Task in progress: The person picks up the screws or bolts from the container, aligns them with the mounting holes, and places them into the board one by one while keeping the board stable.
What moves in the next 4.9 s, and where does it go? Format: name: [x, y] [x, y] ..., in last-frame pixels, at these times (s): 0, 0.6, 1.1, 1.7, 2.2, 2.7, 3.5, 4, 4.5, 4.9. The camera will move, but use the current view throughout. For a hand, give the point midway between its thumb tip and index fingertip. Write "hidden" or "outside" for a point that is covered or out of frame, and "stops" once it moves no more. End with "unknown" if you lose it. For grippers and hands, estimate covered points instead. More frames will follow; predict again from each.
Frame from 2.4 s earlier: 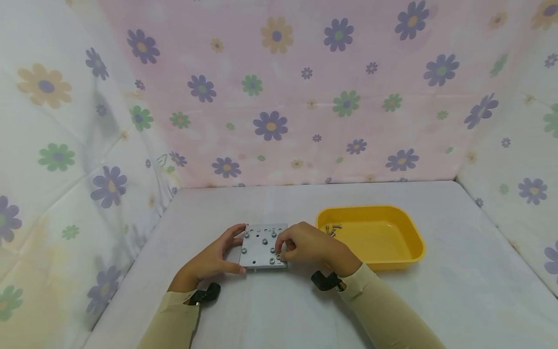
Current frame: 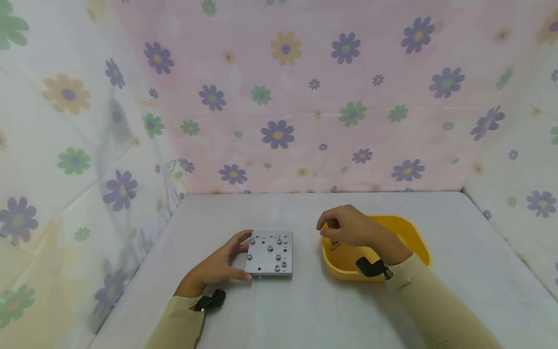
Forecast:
right hand: [314, 233] [325, 229] [332, 231] [335, 239] [335, 244] [334, 247] [335, 245] [335, 240] [335, 237] [335, 235]

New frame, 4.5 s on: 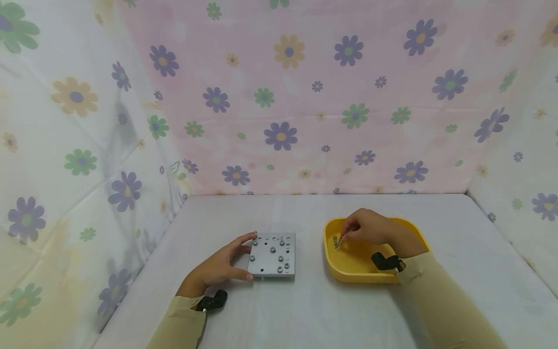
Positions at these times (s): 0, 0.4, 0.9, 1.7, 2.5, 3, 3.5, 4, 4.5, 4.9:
slender silver screw: [339, 241] [340, 239] [339, 234] [334, 228] [318, 226] [300, 222] [287, 233] [279, 236] [272, 238] [264, 259]
right hand: [338, 238] [337, 236] [334, 234] [329, 226] [313, 223] [297, 218] [283, 229] [274, 232] [266, 235] [259, 257]

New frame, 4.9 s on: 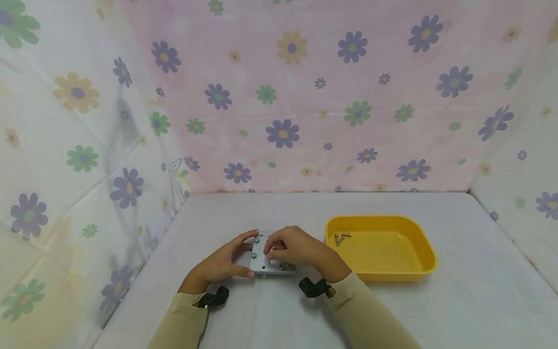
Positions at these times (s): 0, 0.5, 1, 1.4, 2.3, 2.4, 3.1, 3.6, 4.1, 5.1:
right hand: [261, 254] [255, 264] [255, 263] [256, 264] [258, 265] [258, 265] [258, 267] [259, 268] [258, 267] [265, 261]

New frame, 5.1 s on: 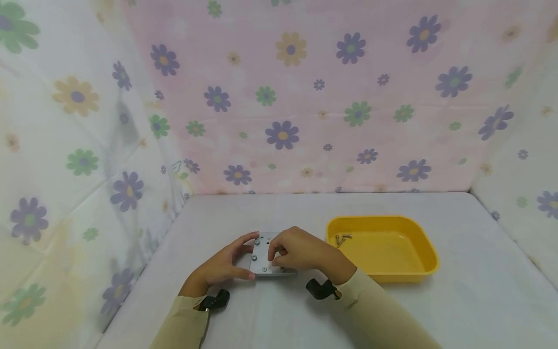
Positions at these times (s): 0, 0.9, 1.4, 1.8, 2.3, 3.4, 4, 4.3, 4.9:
right hand: [266, 262] [302, 245] [315, 238] [326, 234] [339, 234] [347, 235] [343, 240] [338, 241] [339, 242]

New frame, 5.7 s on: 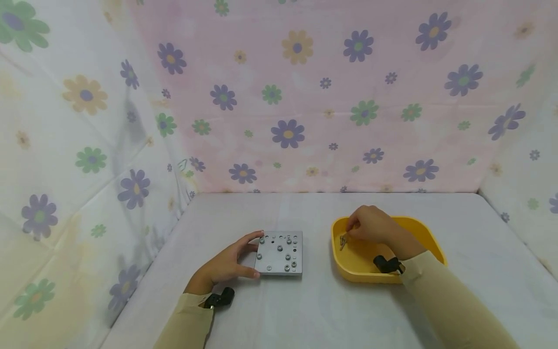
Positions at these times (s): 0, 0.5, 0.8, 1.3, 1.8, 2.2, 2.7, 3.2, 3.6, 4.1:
slender silver screw: [345, 235] [340, 226] [335, 223] [331, 215] [320, 225] [310, 232] [302, 240] [300, 242] [299, 243] [296, 245]
right hand: [341, 234] [336, 226] [332, 220] [327, 213] [316, 223] [305, 230] [296, 239] [294, 242] stops

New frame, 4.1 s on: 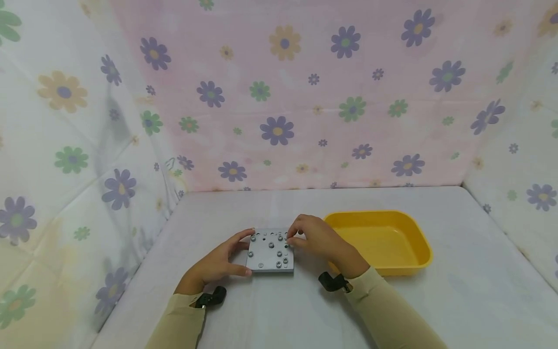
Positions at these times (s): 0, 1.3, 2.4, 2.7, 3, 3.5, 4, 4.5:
right hand: [282, 242] [280, 247] [281, 248] [281, 248] [282, 247] [284, 242] [296, 237] [305, 235]

